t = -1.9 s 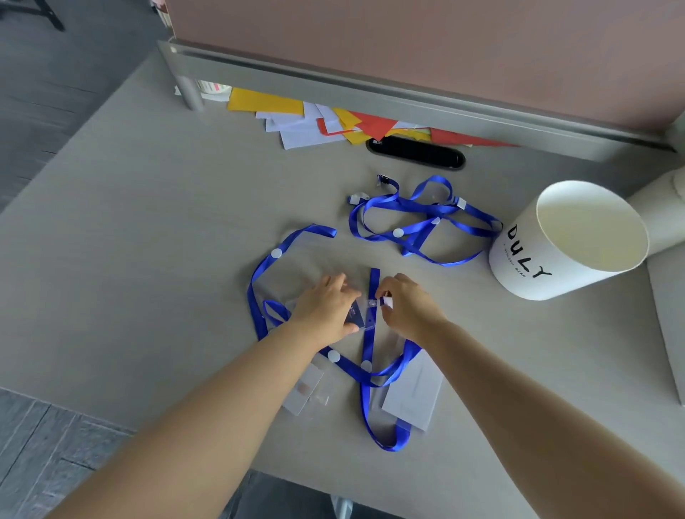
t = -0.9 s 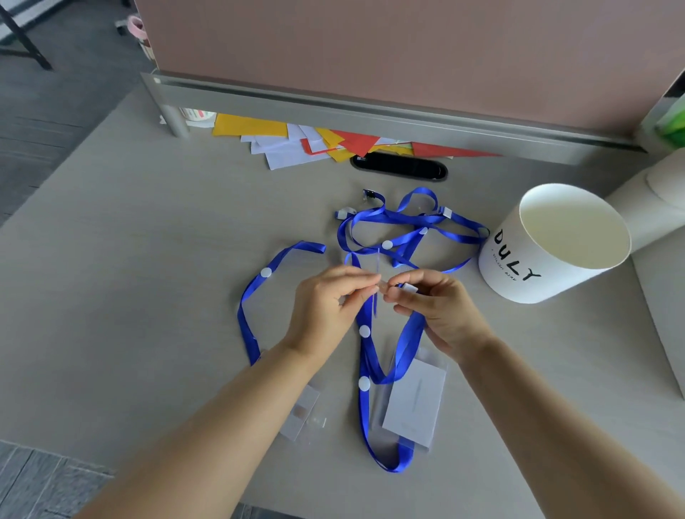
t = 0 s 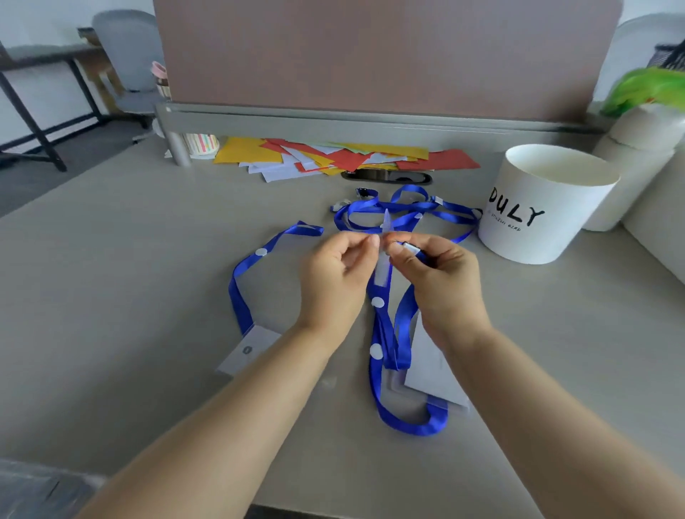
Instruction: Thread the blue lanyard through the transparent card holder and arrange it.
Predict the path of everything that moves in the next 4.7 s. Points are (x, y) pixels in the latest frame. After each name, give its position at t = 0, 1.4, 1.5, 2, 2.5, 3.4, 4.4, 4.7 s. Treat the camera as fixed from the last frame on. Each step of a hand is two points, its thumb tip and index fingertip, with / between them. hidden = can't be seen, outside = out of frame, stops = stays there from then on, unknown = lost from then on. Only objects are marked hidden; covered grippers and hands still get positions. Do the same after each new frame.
clear holder with dark blue card: (383, 260) (362, 253) (362, 250) (361, 285) (364, 275) (369, 258) (448, 204) (426, 212)
blue lanyard: (404, 326) (416, 300) (423, 297) (439, 270) (435, 232) (444, 204) hidden hidden
left hand: (372, 237)/(379, 239) (361, 197)/(366, 215) (365, 185)/(362, 206) (432, 242)/(436, 227) (402, 223)/(407, 222) (406, 161)/(419, 187) (453, 130)/(436, 168) (432, 130)/(413, 171)
right hand: (388, 245)/(381, 238) (402, 211)/(396, 211) (400, 218)/(400, 214) (479, 160)/(481, 170) (479, 176)/(475, 180) (455, 196)/(455, 197) (572, 148)/(554, 139) (525, 152)/(511, 153)

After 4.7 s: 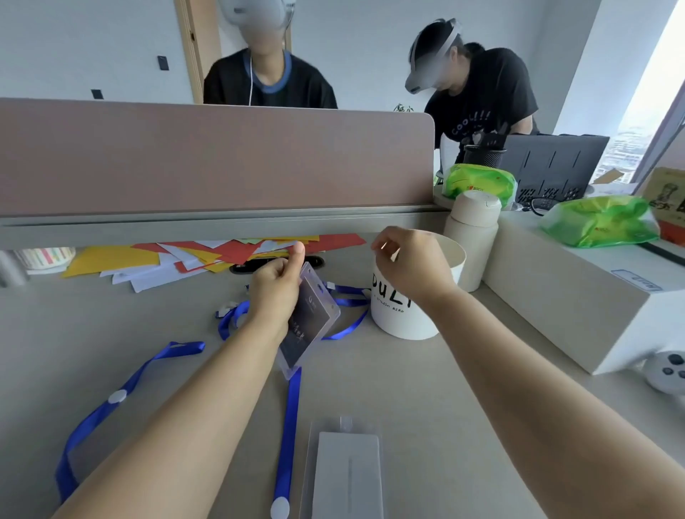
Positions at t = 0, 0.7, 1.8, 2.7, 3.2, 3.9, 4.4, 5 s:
clear holder with dark blue card: (306, 320) (200, 347) (175, 340) (209, 397) (216, 371) (208, 364) (205, 346) (210, 346)
blue lanyard: (236, 315) (278, 310) (234, 340) (255, 368) (244, 378) (237, 376) (240, 372) (243, 375)
left hand: (298, 238)/(284, 281) (186, 273)/(186, 313) (151, 283)/(155, 303) (260, 317)/(276, 298) (222, 291)/(224, 293) (239, 302)/(210, 320) (245, 348)/(219, 326) (253, 354)/(225, 331)
right hand: (385, 248)/(374, 249) (281, 347)/(280, 338) (248, 288)/(248, 300) (276, 324)/(267, 320) (259, 326)/(245, 332) (264, 320)/(245, 320) (279, 316)/(255, 329) (255, 330)/(250, 337)

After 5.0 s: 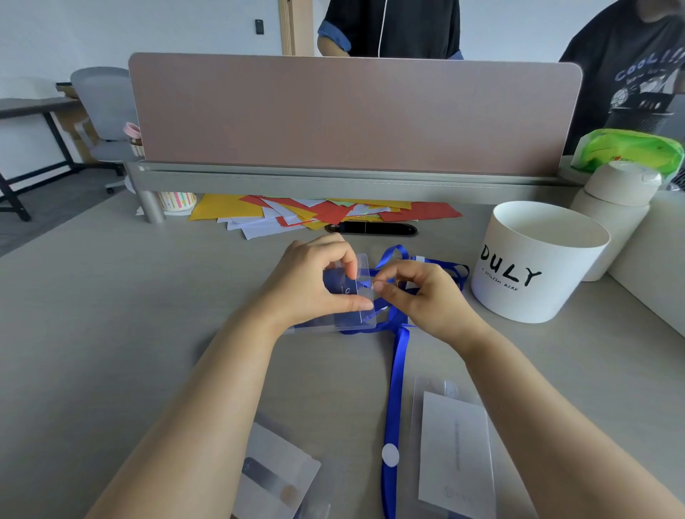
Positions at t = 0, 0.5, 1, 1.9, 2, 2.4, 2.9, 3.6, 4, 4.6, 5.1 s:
clear holder with dark blue card: (338, 290) (341, 292) (335, 308) (331, 318) (328, 317) (334, 314) (326, 317) (299, 346) (180, 332) outside outside
blue lanyard: (387, 318) (389, 319) (387, 315) (380, 316) (381, 316) (377, 316) (381, 314) (384, 293) (306, 210) (160, 308) outside
left hand: (376, 304)/(353, 278) (376, 308)/(357, 280) (374, 288)/(356, 282) (365, 290)/(368, 284) (364, 291)/(366, 285) (369, 282)/(367, 286) (363, 282)/(362, 284) (341, 288)/(336, 284) (222, 214)/(237, 228) outside outside
right hand: (374, 283)/(370, 289) (375, 283)/(364, 296) (378, 284)/(377, 274) (369, 288)/(371, 275) (369, 286)/(370, 276) (369, 287)/(370, 277) (369, 282)/(372, 272) (350, 255)/(345, 261) (292, 211)/(279, 211) (83, 247)/(41, 247) outside

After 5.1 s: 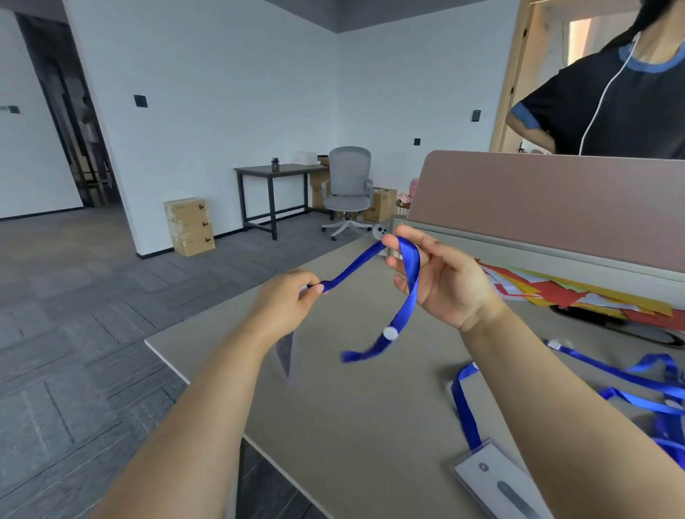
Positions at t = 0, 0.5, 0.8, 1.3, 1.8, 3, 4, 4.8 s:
clear holder with dark blue card: (286, 353) (285, 353) (290, 351) (301, 355) (298, 367) (257, 336) stops
blue lanyard: (409, 268) (395, 229) (439, 212) (456, 256) (443, 275) (377, 292) (373, 287) (363, 299)
left hand: (317, 282)/(321, 293) (315, 283)/(319, 295) (327, 284)/(329, 298) (340, 315)/(345, 326) (338, 326)/(342, 341) (321, 295)/(305, 284) (366, 301)/(364, 289) (334, 305)/(341, 300)
right hand: (423, 243)/(392, 229) (409, 234)/(401, 207) (444, 205)/(434, 201) (493, 220)/(486, 232) (491, 228)/(477, 236) (401, 238)/(405, 245) (400, 276)/(394, 272) (379, 292)/(382, 290)

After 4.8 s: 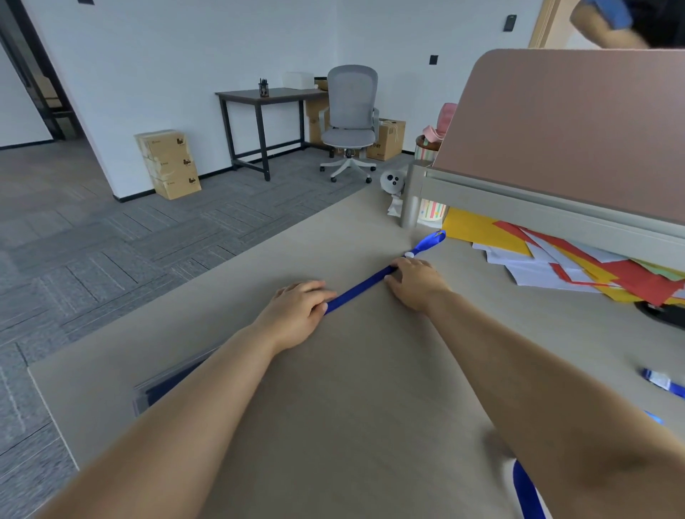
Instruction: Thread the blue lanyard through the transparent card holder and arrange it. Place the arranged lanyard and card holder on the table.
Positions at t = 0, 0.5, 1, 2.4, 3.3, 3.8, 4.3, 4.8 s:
clear holder with dark blue card: (174, 384) (174, 384) (182, 434) (148, 513) hidden hidden hidden hidden
blue lanyard: (366, 285) (374, 278) (344, 299) stops
blue lanyard: (527, 490) (527, 490) (527, 490) (527, 490) outside outside outside outside
left hand: (324, 301)/(335, 290) (286, 284)/(287, 283) (199, 389)/(217, 368) outside outside outside outside outside
right hand: (388, 276)/(392, 270) (342, 309)/(332, 299) (252, 394)/(241, 373) outside outside outside outside outside

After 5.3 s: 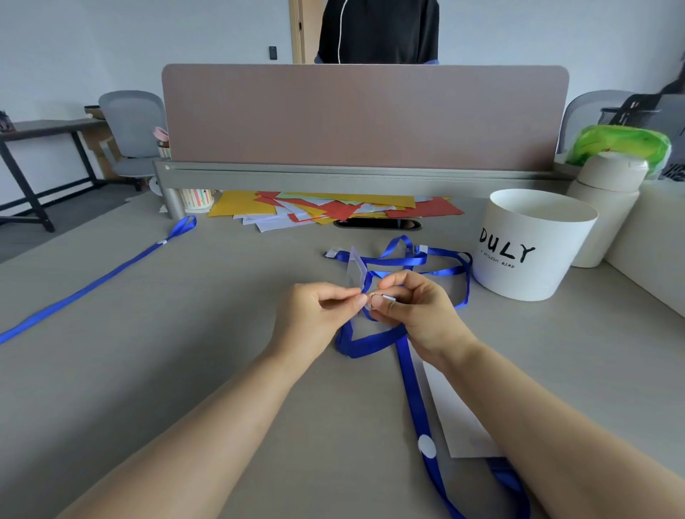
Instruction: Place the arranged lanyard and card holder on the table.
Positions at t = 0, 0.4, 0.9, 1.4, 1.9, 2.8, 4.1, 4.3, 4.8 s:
clear holder with white printed card: (354, 270) (344, 270) (344, 284) (345, 291) (315, 326) (295, 328) (412, 246) (432, 239) (458, 227)
blue lanyard: (364, 345) (363, 345) (364, 345) (366, 345) (369, 343) (348, 285) (468, 222) (501, 201) (535, 216)
left hand: (361, 298)/(360, 288) (351, 296)/(359, 280) (345, 285)/(350, 252) (349, 294)/(354, 266) (327, 264)/(326, 304) (297, 270)/(302, 259) (407, 182)/(401, 212) (430, 182)/(420, 213) (439, 184)/(459, 201)
right hand: (369, 299)/(374, 289) (369, 299)/(378, 293) (374, 292)/(377, 283) (375, 293)/(372, 281) (384, 282)/(383, 279) (415, 268)/(404, 262) (491, 197)/(508, 185) (541, 170)/(540, 163) (550, 191)/(533, 193)

